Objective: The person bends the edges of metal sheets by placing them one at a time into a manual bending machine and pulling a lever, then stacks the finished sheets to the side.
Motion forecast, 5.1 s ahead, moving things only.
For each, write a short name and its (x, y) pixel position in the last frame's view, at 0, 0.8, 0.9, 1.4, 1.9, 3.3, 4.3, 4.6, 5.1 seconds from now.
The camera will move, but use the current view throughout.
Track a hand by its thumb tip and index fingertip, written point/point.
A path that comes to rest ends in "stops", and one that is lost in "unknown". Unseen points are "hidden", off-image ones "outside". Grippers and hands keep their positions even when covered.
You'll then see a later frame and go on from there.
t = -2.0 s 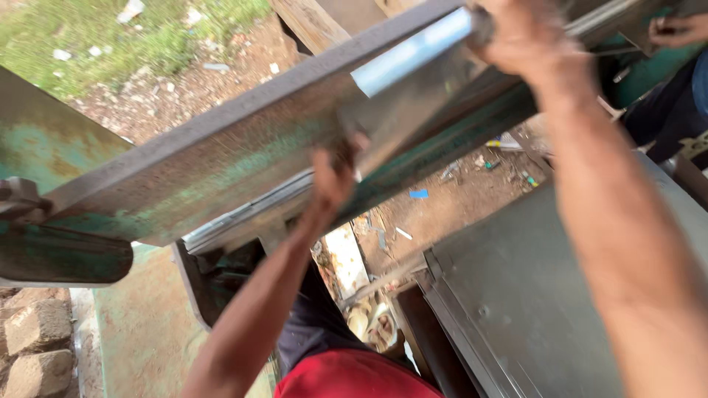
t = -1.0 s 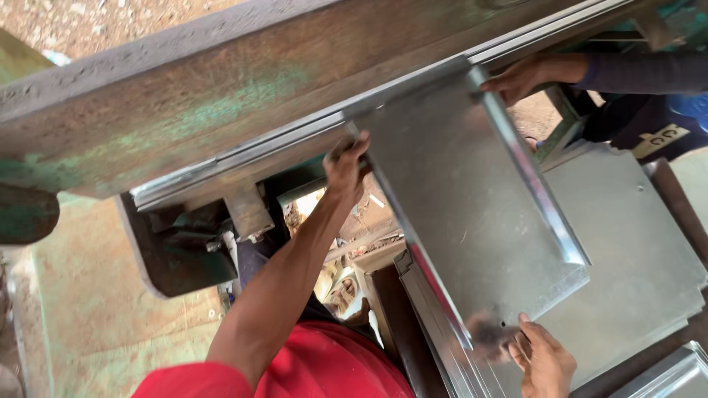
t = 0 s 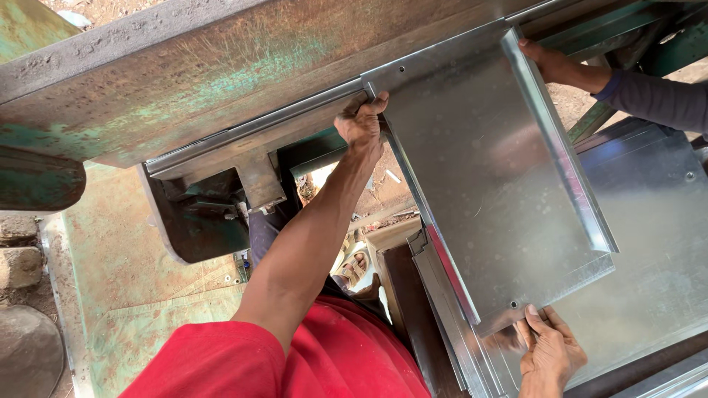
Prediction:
shiny metal sheet: (492, 177) (499, 187) (500, 189) (604, 231) (634, 239) (477, 195) (476, 187) (476, 188) (487, 196)
left hand: (384, 99)/(373, 92) (385, 103)/(380, 108) (391, 118)/(386, 127) (445, 221)/(473, 195) (500, 225)/(503, 219) (368, 112)/(361, 107) (369, 101)/(362, 96) (370, 101)/(363, 96) (375, 105)/(371, 104)
right hand: (531, 307)/(543, 306) (540, 307)/(542, 306) (549, 301)/(546, 306) outside outside (525, 313)/(519, 315) (507, 306)/(516, 312) (508, 308)/(515, 312) (519, 310)/(522, 314)

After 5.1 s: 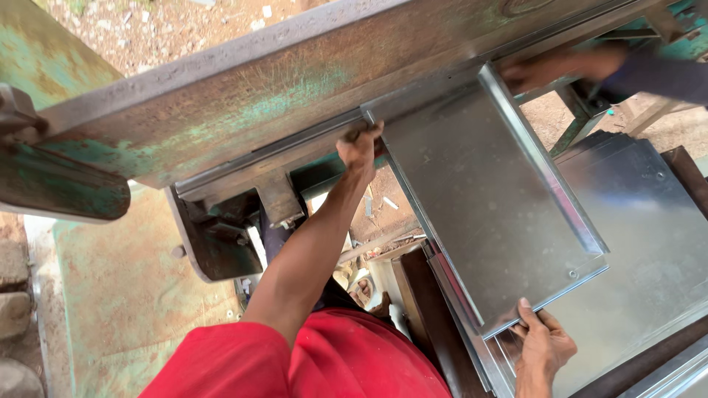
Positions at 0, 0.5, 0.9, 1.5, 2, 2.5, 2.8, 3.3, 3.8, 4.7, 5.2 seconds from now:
shiny metal sheet: (485, 197) (568, 204) (582, 172) (536, 208) (577, 219) outside outside (687, 335) stops
shiny metal sheet: (631, 254) (631, 254) (631, 254) (631, 254) (631, 254) (631, 254) (631, 254) (568, 179) (516, 146) (502, 135) (507, 134)
left hand: (381, 128)/(377, 127) (393, 142)/(395, 143) (401, 136)/(401, 139) (405, 175)/(398, 173) (441, 205)/(439, 204) (585, 278)/(582, 269) (476, 213)/(467, 199) (463, 187)/(458, 189) (384, 132)/(381, 130) (375, 126)/(365, 136) (373, 131)/(368, 133)
right hand: (522, 303)/(525, 307) (632, 302)/(633, 310) (626, 296)/(631, 303) (452, 267)/(462, 253) (490, 292)/(497, 281) outside outside (566, 290)/(591, 300) (482, 251)/(488, 258) (467, 235)/(473, 236) (468, 235)/(474, 236)

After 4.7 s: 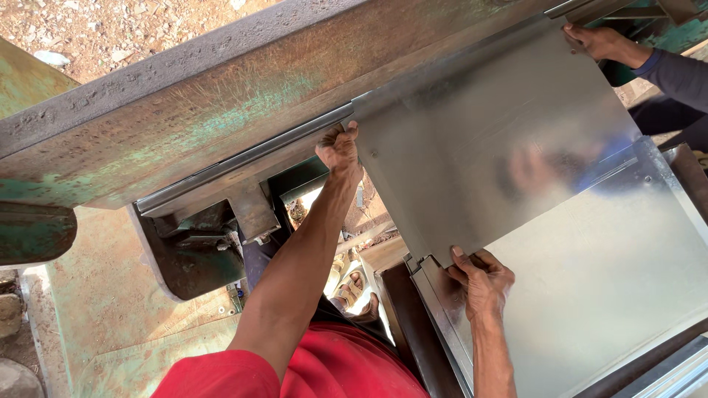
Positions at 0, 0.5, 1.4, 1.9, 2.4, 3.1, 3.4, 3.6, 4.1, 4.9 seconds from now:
shiny metal sheet: (492, 138) (499, 139) (491, 60) (464, 132) (471, 128) (477, 136) (472, 158) (499, 154) (650, 29) outside
left hand: (355, 128)/(343, 141) (353, 133)/(347, 137) (323, 154)/(329, 154) (351, 129)/(352, 132) (348, 121)/(344, 126) (348, 122)/(343, 128) (337, 141)/(336, 141) (340, 178)/(327, 155) (375, 131)/(382, 104) (429, 94)/(406, 122)
right hand: (455, 250)/(463, 249) (457, 250)/(464, 250) (495, 60)/(482, 102) (458, 244)/(460, 251) (451, 236)/(453, 241) (451, 238)/(455, 240) (458, 234)/(452, 244) (487, 206)/(485, 231) (532, 104)/(478, 135) (465, 190)/(518, 154)

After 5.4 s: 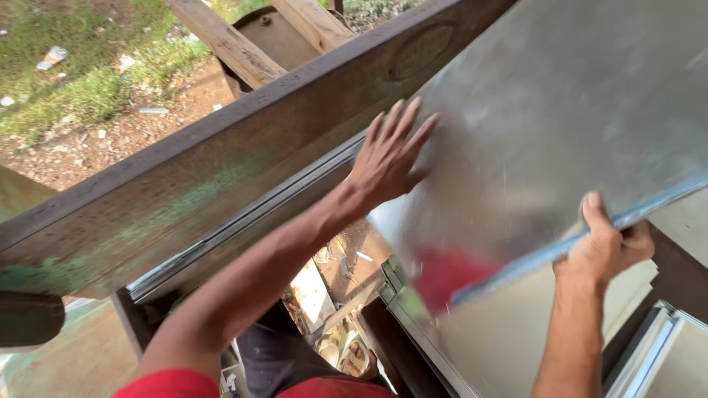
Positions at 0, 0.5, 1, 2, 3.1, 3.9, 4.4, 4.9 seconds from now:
shiny metal sheet: (542, 149) (447, 223) (410, 173) (411, 161) (395, 120) (400, 161) (405, 155) (404, 155)
left hand: (428, 178)/(432, 114) (338, 222)/(338, 225) (312, 184)/(310, 188) (307, 175)/(305, 180) (287, 223)/(291, 222) (305, 179)/(303, 180) (305, 174)/(300, 175) (304, 178)/(301, 175)
right hand: (584, 200)/(591, 201) (441, 310)/(448, 316) (394, 251)/(402, 250) (385, 245)/(394, 246) (371, 141)/(380, 164) (391, 230)/(393, 237) stops

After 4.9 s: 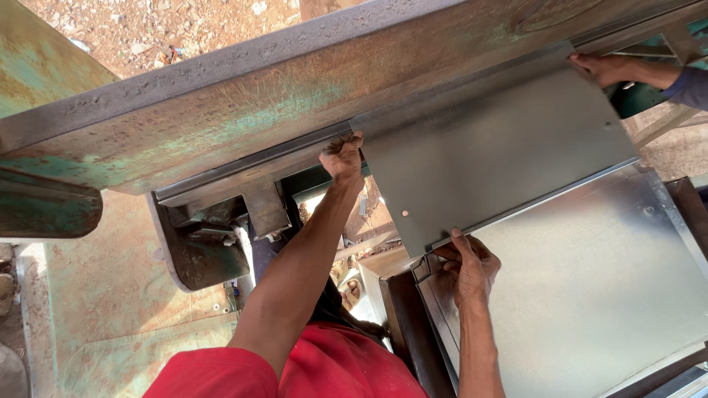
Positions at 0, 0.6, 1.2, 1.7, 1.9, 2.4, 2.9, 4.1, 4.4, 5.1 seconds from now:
shiny metal sheet: (494, 146) (521, 104) (554, 58) (564, 54) (545, 159) (490, 231) (499, 204) (496, 208) (496, 207) (554, 214)
left hand: (359, 139)/(357, 133) (388, 171)/(386, 144) (367, 117)/(371, 118) (372, 137)/(380, 131) (393, 187)/(389, 162) (399, 170)/(396, 166) (400, 131)/(396, 136) (398, 117)/(389, 125) (398, 119)/(389, 122) (402, 140)/(397, 145)
right hand: (453, 233)/(454, 236) (475, 136)/(470, 160) (501, 100)/(577, 43) (548, 58)/(566, 25) (580, 177)/(627, 153) (532, 347)/(569, 354) (535, 317)/(551, 334) (517, 328)/(525, 334) (517, 329)/(525, 335) (611, 328)/(607, 333)

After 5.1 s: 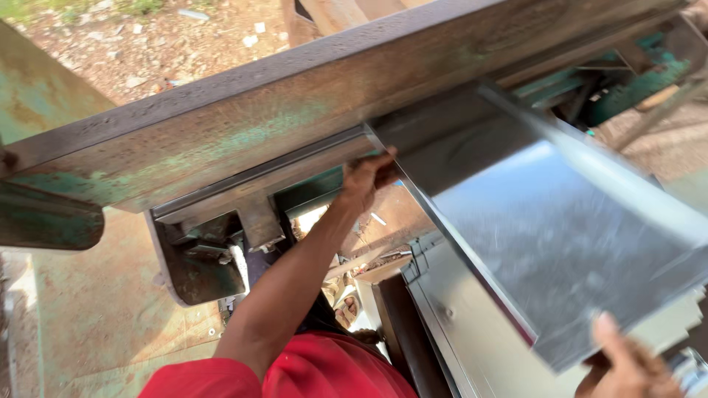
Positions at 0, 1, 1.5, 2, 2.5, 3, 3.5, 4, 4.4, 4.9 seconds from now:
shiny metal sheet: (531, 216) (674, 164) (483, 261) (462, 224) (465, 214) (460, 211) (459, 214) (488, 227) (535, 214) (511, 232)
left hand: (389, 150)/(385, 154) (635, 94)/(604, 94) (391, 184)/(390, 186) (366, 149)/(363, 150) (370, 139)/(363, 140) (368, 136)/(361, 135) (366, 141)/(359, 138) (392, 170)/(388, 175) (381, 149)/(386, 151) (400, 173)/(396, 176)

